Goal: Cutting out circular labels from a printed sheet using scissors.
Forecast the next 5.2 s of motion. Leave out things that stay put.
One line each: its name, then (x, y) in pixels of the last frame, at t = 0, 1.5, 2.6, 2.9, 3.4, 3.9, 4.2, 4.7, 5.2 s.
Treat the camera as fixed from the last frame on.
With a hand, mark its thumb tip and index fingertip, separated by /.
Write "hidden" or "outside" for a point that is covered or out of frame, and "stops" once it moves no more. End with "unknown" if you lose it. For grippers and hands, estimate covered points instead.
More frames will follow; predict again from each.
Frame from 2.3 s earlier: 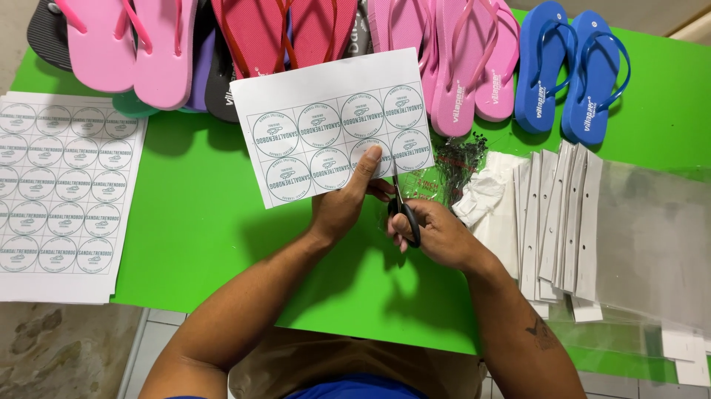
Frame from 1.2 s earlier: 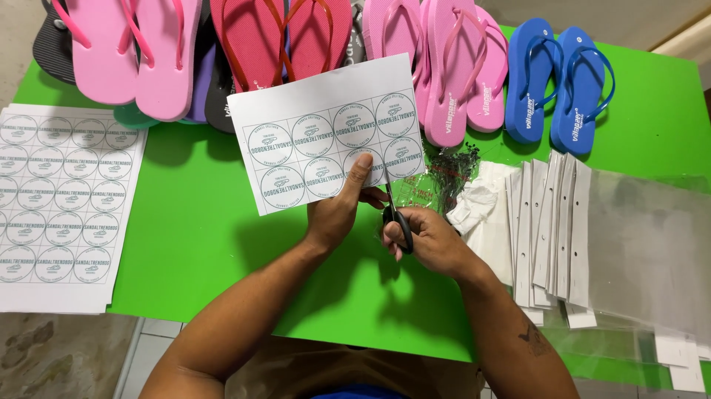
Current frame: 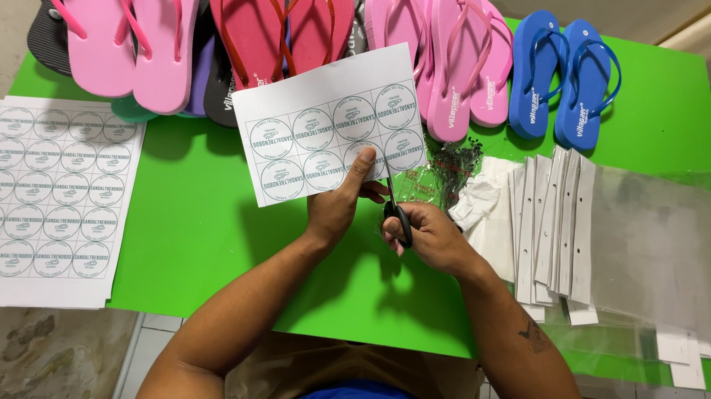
small sheet of circular labels: (330, 126) (341, 133) (340, 132) (349, 138) (350, 139) (349, 139) (349, 139) (352, 143) (355, 143)
left hand: (370, 162)/(374, 173) (381, 169)/(381, 172) (378, 168)/(377, 168) (385, 168)/(375, 153) (388, 174)/(377, 154) (387, 175)/(376, 155) (387, 176)/(374, 153) (393, 177)/(377, 156) (395, 173)/(382, 154)

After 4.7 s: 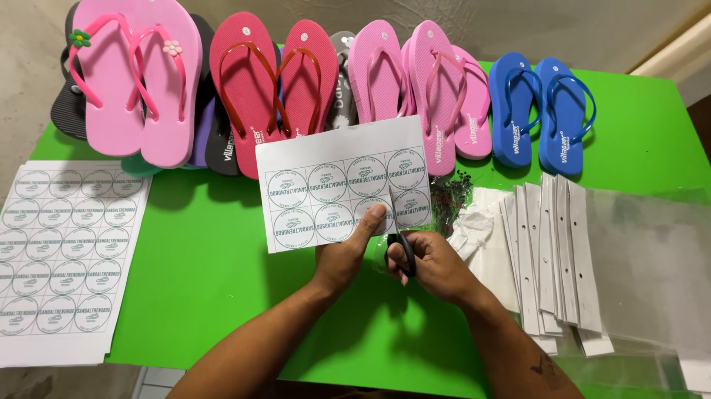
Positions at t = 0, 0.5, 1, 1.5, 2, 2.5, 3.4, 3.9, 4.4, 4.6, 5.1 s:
black-handled scissors: (399, 237) (398, 239) (395, 260) (401, 243) (400, 244) (401, 239) stops
small sheet of circular labels: (343, 184) (345, 184) (314, 177) (321, 180) (326, 185) (344, 186) stops
left hand: (384, 214)/(368, 194) (385, 210)/(372, 193) (350, 204)/(360, 224) (366, 210)/(366, 216) (376, 208)/(364, 187) (389, 219)/(380, 205) (392, 217)/(398, 244) (392, 217)/(394, 231) (390, 216)/(388, 216) stops
right hand: (387, 244)/(391, 269) (384, 245)/(392, 273) (391, 281)/(389, 290) (394, 247)/(398, 271) (401, 249)/(397, 281) (393, 245)/(395, 266) (392, 242)/(396, 263) stops

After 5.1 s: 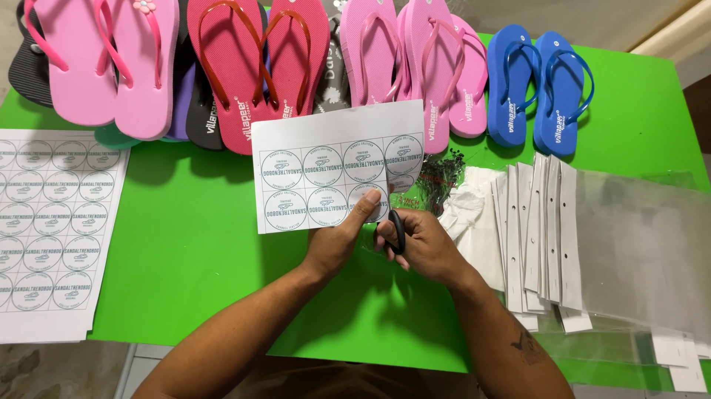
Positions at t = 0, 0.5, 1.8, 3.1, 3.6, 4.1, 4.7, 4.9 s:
black-handled scissors: (392, 213) (392, 213) (399, 210) (398, 209) (405, 205) stops
small sheet of circular labels: (333, 167) (335, 166) (339, 171) (339, 170) (347, 174) stops
left hand: (376, 196)/(374, 193) (370, 208)/(366, 202) (377, 198)/(376, 191) (376, 204)/(370, 186) (383, 209)/(385, 185) (384, 200)/(380, 184) stops
right hand: (377, 220)/(381, 242) (377, 220)/(381, 242) (386, 215)/(385, 240) (383, 215)/(384, 240) (392, 211)/(395, 236) stops

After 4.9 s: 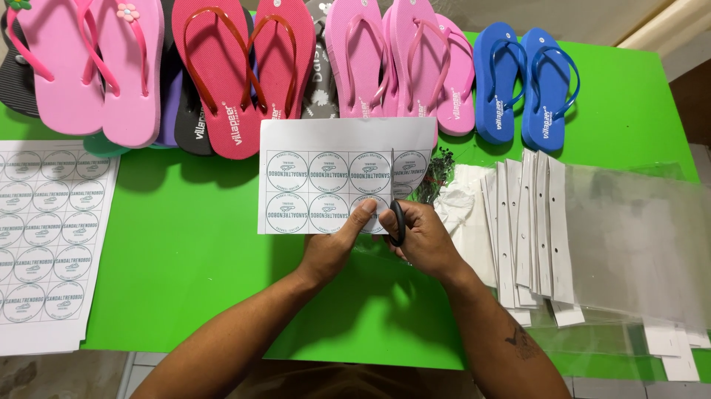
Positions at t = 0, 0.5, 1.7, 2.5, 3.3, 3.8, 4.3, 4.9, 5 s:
black-handled scissors: (396, 204) (394, 204) (402, 199) (401, 199) (401, 198) (412, 194) stops
narrow strip of two labels: hidden hidden hidden hidden hidden hidden hidden (429, 164) (406, 172)
left hand: (374, 198)/(369, 188) (372, 201)/(367, 189) (382, 206)/(375, 189) (384, 206)/(375, 187) (381, 202)/(375, 185) (392, 213)/(383, 194) stops
right hand: (380, 208)/(388, 236) (379, 209)/(389, 236) (388, 202)/(395, 230) (387, 204)/(397, 232) (384, 205)/(396, 232) (399, 197)/(404, 226) stops

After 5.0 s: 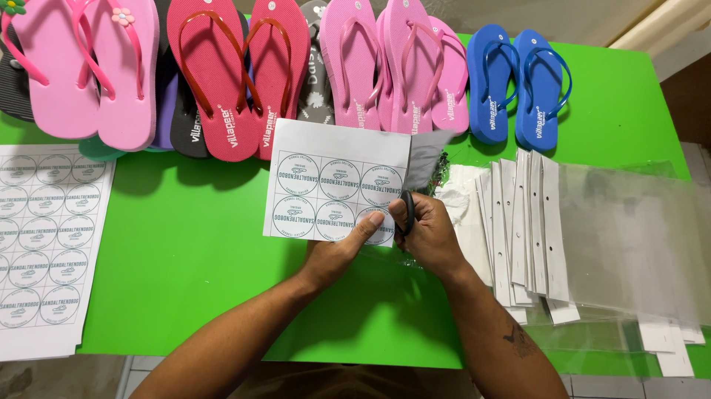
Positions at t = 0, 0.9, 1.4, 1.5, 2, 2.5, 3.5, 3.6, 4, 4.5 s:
black-handled scissors: (407, 195) (464, 180) (468, 170) (463, 170) (460, 163) (448, 166) (460, 180) (457, 182) stops
small sheet of circular labels: (337, 183) (256, 194) (211, 227) stops
narrow strip of two labels: (425, 162) (425, 162) (425, 162) (425, 162) (394, 176) (395, 175) (389, 207) (391, 211) (395, 217) (393, 216)
left hand: (388, 211)/(378, 193) (273, 197)/(338, 195) (359, 203)/(343, 183) (358, 203)/(341, 179) (370, 215)/(356, 184) (382, 221)/(363, 184) (385, 212)/(384, 218) (384, 215)/(383, 224) (392, 222)/(389, 229) (390, 222)/(389, 226)
right hand: (391, 198)/(400, 226) (468, 178)/(426, 175) (438, 165)/(482, 160) (435, 171)/(478, 161) (430, 175)/(473, 162) (427, 172)/(463, 164) (421, 178)/(446, 170) stops

